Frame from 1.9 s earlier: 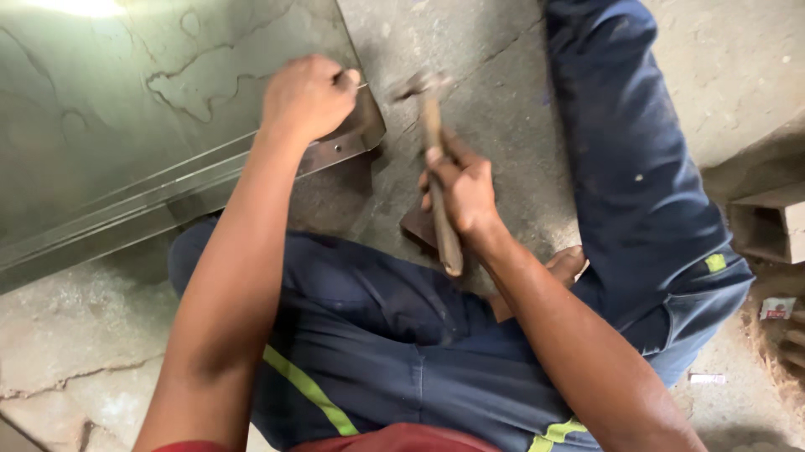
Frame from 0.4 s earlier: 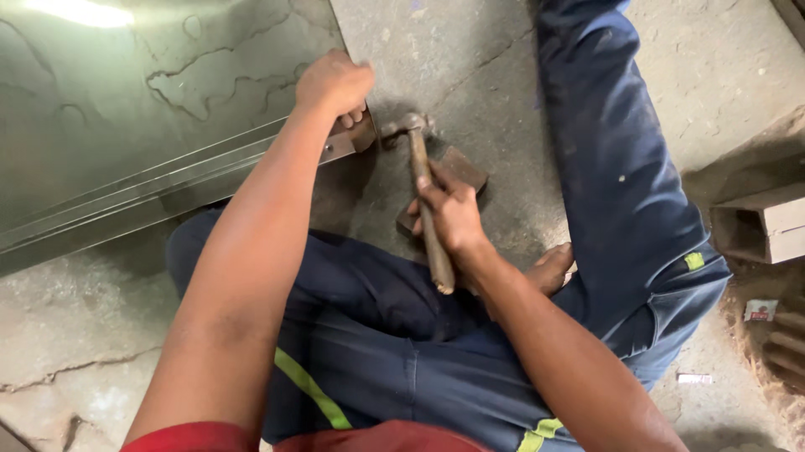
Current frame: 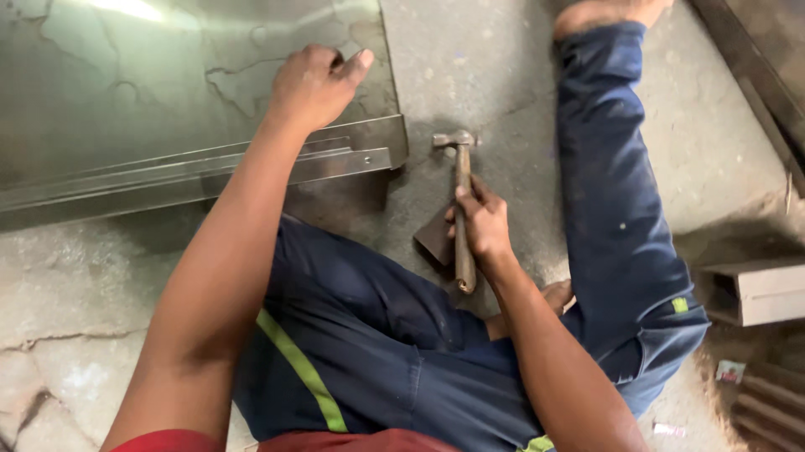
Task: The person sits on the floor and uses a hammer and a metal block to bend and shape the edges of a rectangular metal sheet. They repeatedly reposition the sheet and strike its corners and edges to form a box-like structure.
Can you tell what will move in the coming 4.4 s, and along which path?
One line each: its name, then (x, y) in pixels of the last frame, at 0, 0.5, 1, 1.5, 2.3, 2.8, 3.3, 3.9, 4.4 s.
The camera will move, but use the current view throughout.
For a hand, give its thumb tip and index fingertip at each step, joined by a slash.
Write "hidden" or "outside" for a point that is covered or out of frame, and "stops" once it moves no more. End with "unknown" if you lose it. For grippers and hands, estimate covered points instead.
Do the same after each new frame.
wooden-handled ball-peen hammer: (463, 201) (462, 192) (486, 194) (680, 177) (633, 185) (627, 183) (622, 157) (581, 170) (547, 180)
folded steel sheet tray: (163, 88) (130, 93) (110, 105) (222, 127) (183, 243) (192, 214) (212, 147) (259, 147) (211, 87)
left hand: (367, 61)/(333, 91) (327, 144)/(290, 162) (322, 141)/(298, 160) (371, 229)/(328, 240) (197, 123)/(168, 150) (293, 105)/(286, 95) (335, 179)/(328, 122) (340, 208)/(318, 191) (353, 132)/(342, 125)
right hand: (460, 192)/(460, 176) (456, 186)/(467, 160) (487, 184)/(492, 160) (684, 187)/(723, 137) (645, 189)/(662, 154) (637, 188)/(652, 152) (633, 148)/(633, 125) (623, 48)/(613, 34) (524, 136)/(512, 133)

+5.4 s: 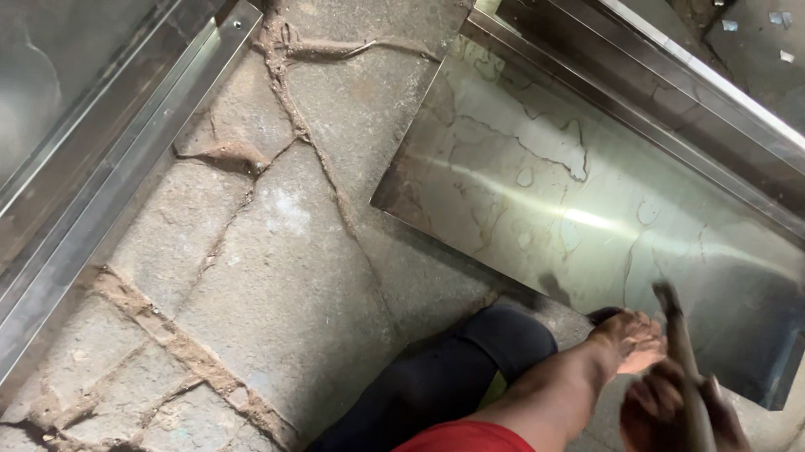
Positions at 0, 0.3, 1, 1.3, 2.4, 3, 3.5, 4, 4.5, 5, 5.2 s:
wooden-handled ball-peen hammer: (686, 364) (561, 191) (470, 176) (420, 193) (473, 200) (526, 216) (588, 273) (643, 279) (652, 321) (713, 371) (750, 374)
folded steel sheet tray: (616, 188) (607, 178) (573, 176) (565, 188) (574, 206) (604, 229) (596, 248) (553, 219) (550, 222) (552, 224) (560, 227)
left hand: (641, 358)/(646, 348) (646, 344)/(655, 327) (624, 334)/(630, 294) (615, 304)/(617, 250) (465, 175)/(450, 135) (487, 191)/(462, 160) (489, 195)/(461, 158) (532, 212)/(531, 170) (547, 273)/(581, 204) (588, 307)/(619, 240) (591, 309)/(634, 250)
right hand: (705, 381)/(676, 370) (570, 181)/(558, 165) (482, 194)/(482, 168) (435, 206)/(430, 179) (472, 231)/(471, 206) (528, 244)/(522, 220) (596, 288)/(590, 263) (648, 316)/(644, 282) (663, 343)/(658, 309) (721, 388)/(710, 352) (758, 407)/(749, 373)

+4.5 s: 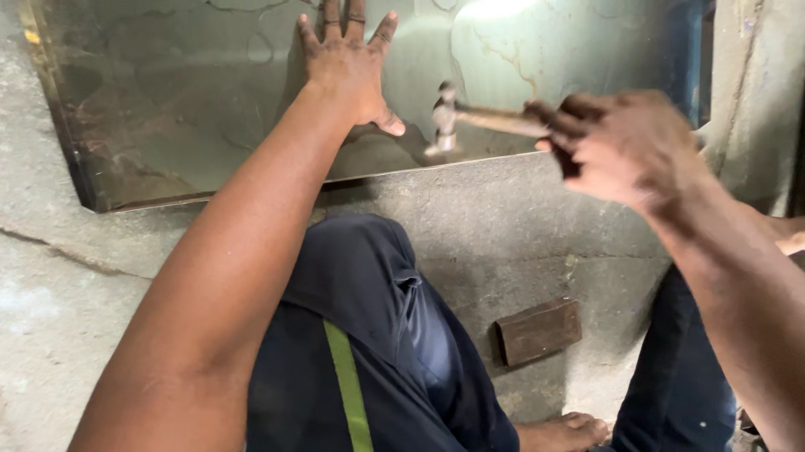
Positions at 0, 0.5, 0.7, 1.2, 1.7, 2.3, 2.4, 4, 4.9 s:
wooden-handled ball-peen hammer: (528, 126) (620, 141) (671, 111) (602, 144) (567, 155) (640, 144) (641, 140) (679, 126) (617, 138)
folded steel sheet tray: (377, 56) (380, 61) (395, 56) stops
left hand: (395, 137)/(388, 10) (459, 147)/(459, 30) (463, 148)/(483, 33) (468, 71)/(468, 12) (514, 49)/outside (501, 45)/outside (498, 46)/outside unknown
right hand: (547, 148)/(531, 105) (632, 159)/(613, 116) (684, 151)/(672, 108) (605, 162)/(598, 141) (588, 168)/(584, 137) (648, 170)/(651, 130) (650, 158)/(657, 131) (682, 164)/(699, 143) (618, 154)/(635, 133)

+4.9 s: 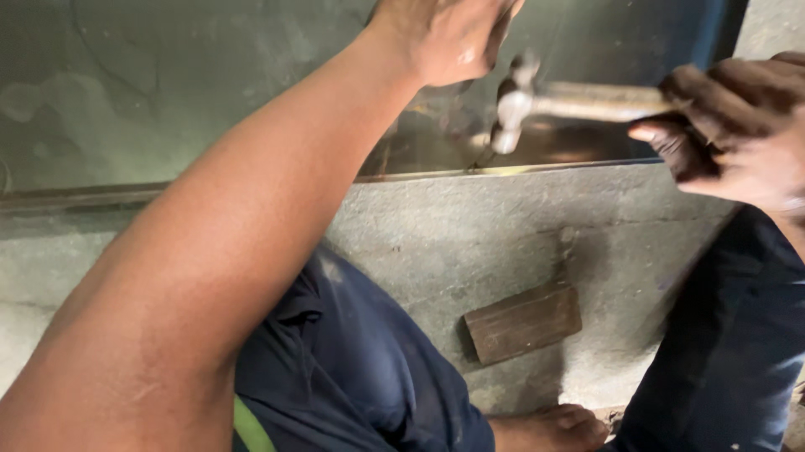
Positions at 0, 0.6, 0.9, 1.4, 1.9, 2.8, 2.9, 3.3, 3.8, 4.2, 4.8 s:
wooden-handled ball-peen hammer: (629, 104) (550, 142) (554, 140) (673, 325) (657, 320) (696, 80) (712, 89) (712, 110) (703, 151) (689, 191) (700, 230)
folded steel sheet tray: (302, 50) (302, 50) (302, 50) (278, 38) (201, 10) (427, 36) stops
right hand: (628, 131)/(660, 92) (579, 158)/(608, 121) (573, 160)/(606, 124) (699, 329)/(655, 314) (665, 327)/(637, 317) (695, 111)/(716, 79) (705, 106)/(721, 75) (703, 130)/(720, 96) (699, 170)/(711, 136) (681, 221)/(685, 184) (679, 268)/(697, 227)

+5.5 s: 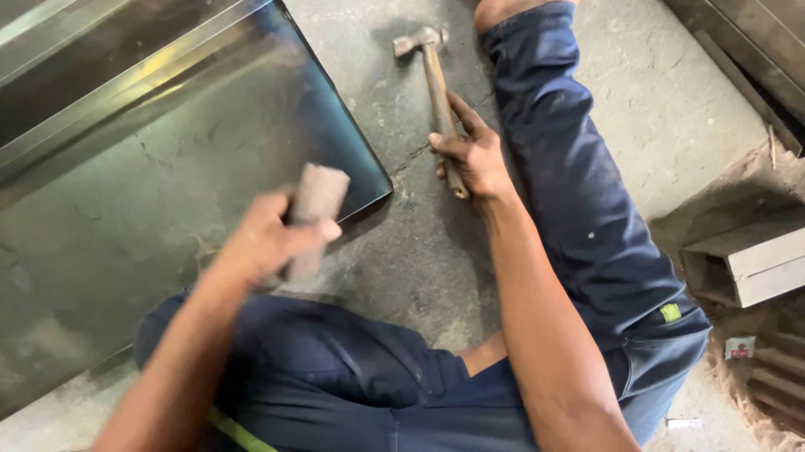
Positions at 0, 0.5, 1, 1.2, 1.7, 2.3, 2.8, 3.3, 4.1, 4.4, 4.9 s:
wooden-handled ball-peen hammer: (440, 107) (412, 114) (406, 119) (407, 118) (395, 119) (380, 122) (345, 148) (377, 116) (458, 161) (446, 140) (398, 162)
rusty rectangular metal block: (313, 220) (302, 97) (309, 93) (305, 99) (304, 97) (307, 91) (268, 123) (265, 124) (440, 261) (426, 256) (426, 256)
left hand: (323, 227)/(319, 203) (295, 109)/(292, 94) (298, 112)/(294, 94) (296, 114)/(291, 95) (294, 111)/(290, 90) (298, 117)/(296, 97) (263, 139)/(247, 123) (270, 136)/(247, 121) (426, 230)/(406, 226) (323, 198)/(268, 122) (338, 194)/(277, 122)
right hand: (432, 143)/(447, 99) (409, 156)/(421, 107) (398, 162)/(407, 117) (399, 160)/(406, 115) (397, 167)/(404, 119) (385, 171)/(392, 124) (383, 206)/(345, 158) (397, 172)/(398, 118) (456, 189)/(461, 145) (436, 175)/(446, 130) (403, 196)/(410, 155)

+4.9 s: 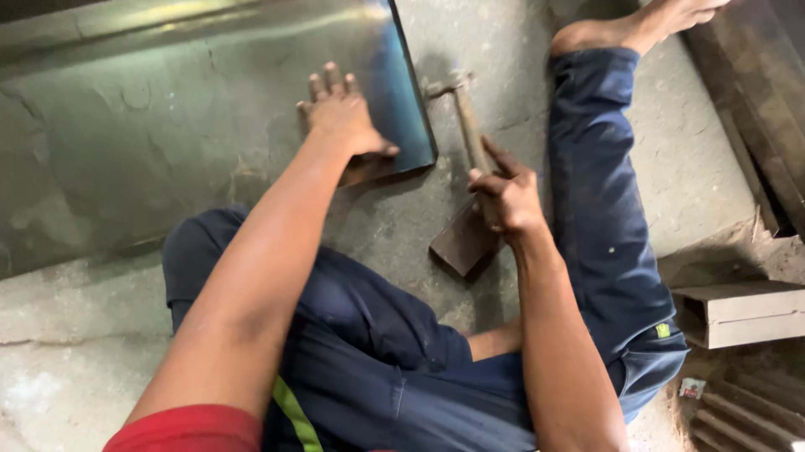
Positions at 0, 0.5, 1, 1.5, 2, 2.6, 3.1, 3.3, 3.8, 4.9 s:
wooden-handled ball-peen hammer: (474, 144) (469, 172) (474, 181) (477, 187) (475, 184) (476, 130) (443, 62) (432, 45) (430, 14) outside
left hand: (395, 159)/(356, 71) (397, 158)/(368, 66) (396, 158)/(368, 66) (395, 158)/(366, 67) (395, 159)/(367, 68) (394, 156)/(354, 60) (397, 156)/(356, 63) (397, 156)/(356, 62) (400, 152)/(360, 61) (366, 104)/(321, 7)
right hand: (473, 177)/(483, 142) (472, 203)/(479, 168) (479, 211)/(485, 176) (485, 221)/(489, 186) (477, 218)/(485, 183) (467, 162)/(483, 128) (431, 93)/(450, 59) (422, 75)/(442, 43) (420, 36)/(434, 11) (390, 69)/(368, 8)

